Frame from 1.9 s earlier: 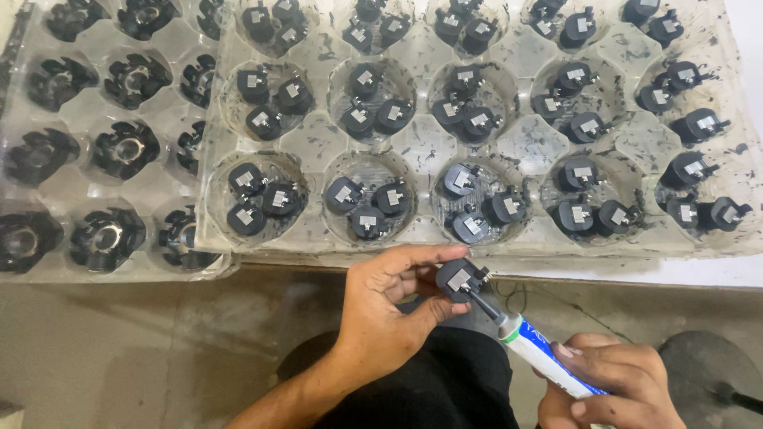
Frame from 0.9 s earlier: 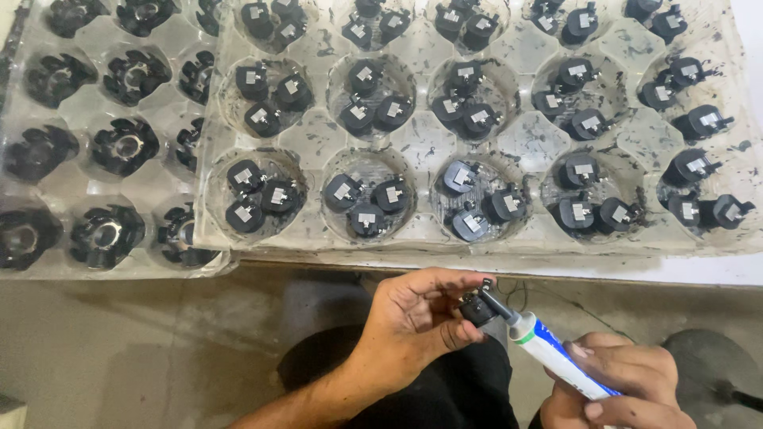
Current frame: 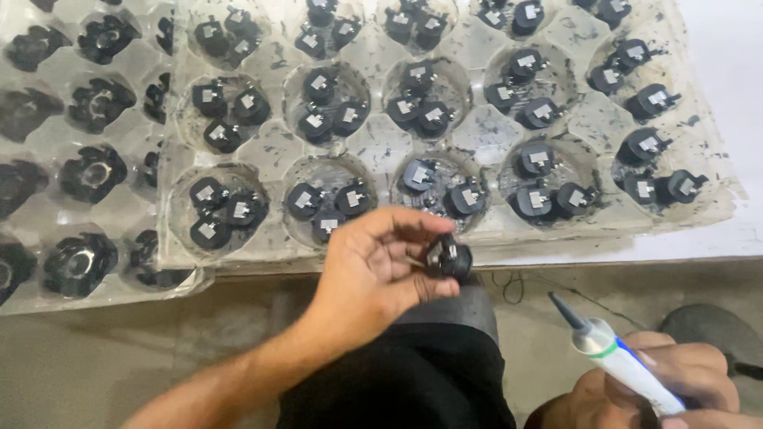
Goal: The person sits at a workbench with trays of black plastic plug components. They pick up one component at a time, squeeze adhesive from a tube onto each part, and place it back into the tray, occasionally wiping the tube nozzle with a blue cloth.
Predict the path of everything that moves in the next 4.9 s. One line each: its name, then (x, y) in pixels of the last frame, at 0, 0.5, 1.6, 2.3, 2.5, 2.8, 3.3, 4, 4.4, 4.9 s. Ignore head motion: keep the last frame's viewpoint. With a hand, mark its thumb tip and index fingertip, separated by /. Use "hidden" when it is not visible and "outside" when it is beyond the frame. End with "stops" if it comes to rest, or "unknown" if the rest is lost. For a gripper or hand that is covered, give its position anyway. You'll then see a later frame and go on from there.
white and blue adhesive tube: (622, 365) (607, 361) (583, 337) (580, 337) (600, 346) (580, 343) (507, 345) (494, 341) (508, 343) (530, 343)
black plug component: (448, 259) outside outside (613, 14) stops
black plug component: hidden hidden hidden (556, 1) outside (521, 129) (399, 284) (399, 290) (400, 289) (413, 303)
left hand: (448, 285)/(448, 228) outside (561, 22)/outside (535, 5)/outside outside (500, 154)/(489, 112) (409, 302)/(397, 256) (405, 316)/(399, 259) (408, 315)/(398, 260) (416, 326)/(414, 272)
right hand: (621, 351)/(680, 387) (635, 394)/(656, 396) (586, 340)/(636, 367) (577, 343)/(626, 365) (598, 346)/(645, 372) (584, 358)/(631, 375) (518, 358)/(556, 369) (505, 347)/(544, 375) (521, 350)/(549, 384) (525, 323)/(562, 363)

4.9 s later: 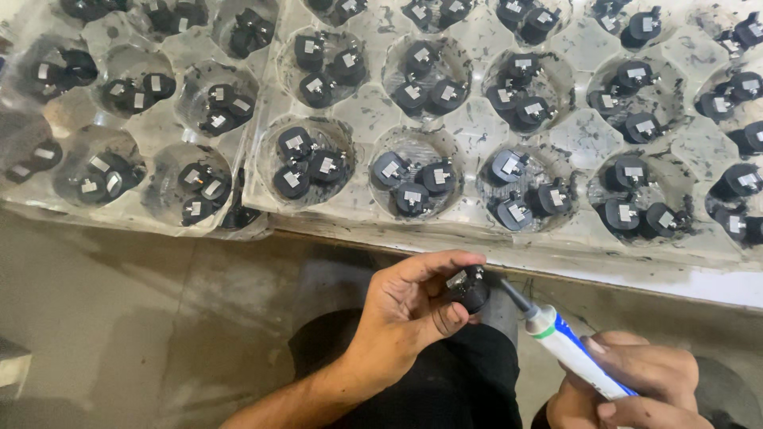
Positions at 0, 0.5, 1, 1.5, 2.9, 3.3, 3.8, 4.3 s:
white and blue adhesive tube: (573, 353) (547, 345) (552, 344) (677, 397) (426, 25) outside outside outside
black plug component: (467, 290) (465, 291) (464, 289) (615, 51) hidden hidden hidden hidden
clear plastic tray of plugs: (129, 101) (129, 101) (129, 101) (129, 101) (209, 96) (255, 124) (243, 101) (173, 6)
left hand: (468, 312)/(472, 260) (457, 309)/(476, 270) (461, 309)/(482, 270) (610, 78)/(635, 29) (146, 252)/(93, 269) (180, 291)/(175, 301) (196, 305)/(166, 297) (10, 199)/outside
right hand: (569, 332)/(606, 377) (555, 345)/(588, 394) (566, 353)/(615, 393) (666, 396)/(715, 427) (448, 20)/(441, 27) outside outside outside

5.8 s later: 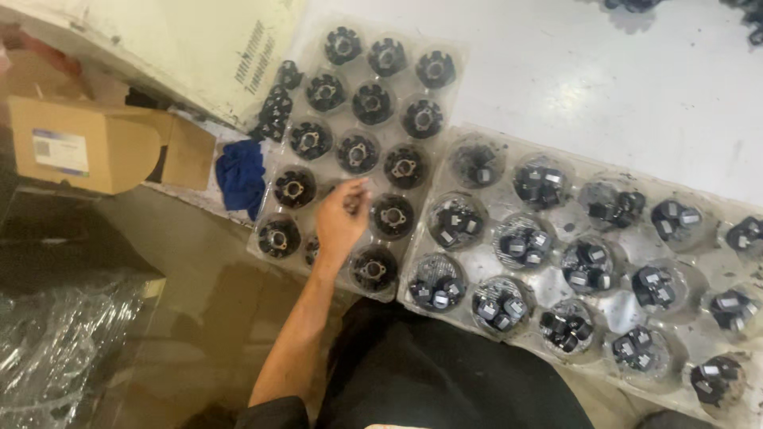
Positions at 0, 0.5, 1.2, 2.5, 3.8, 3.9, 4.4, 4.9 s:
white and blue adhesive tube: hidden (508, 246) (308, 218) (294, 220) (294, 226) (294, 228) (288, 224) (296, 229)
blue cloth: (240, 176) (259, 180) (298, 180) (231, 157) (233, 158) (237, 161) (239, 155) (250, 163)
left hand: (366, 194)/(362, 178) (251, 210)/(244, 180) (294, 209)/(288, 187) (254, 201)/(243, 191) (252, 193)/(241, 173) (254, 192)/(243, 173) (256, 189)/(245, 172) (266, 192)/(257, 174)

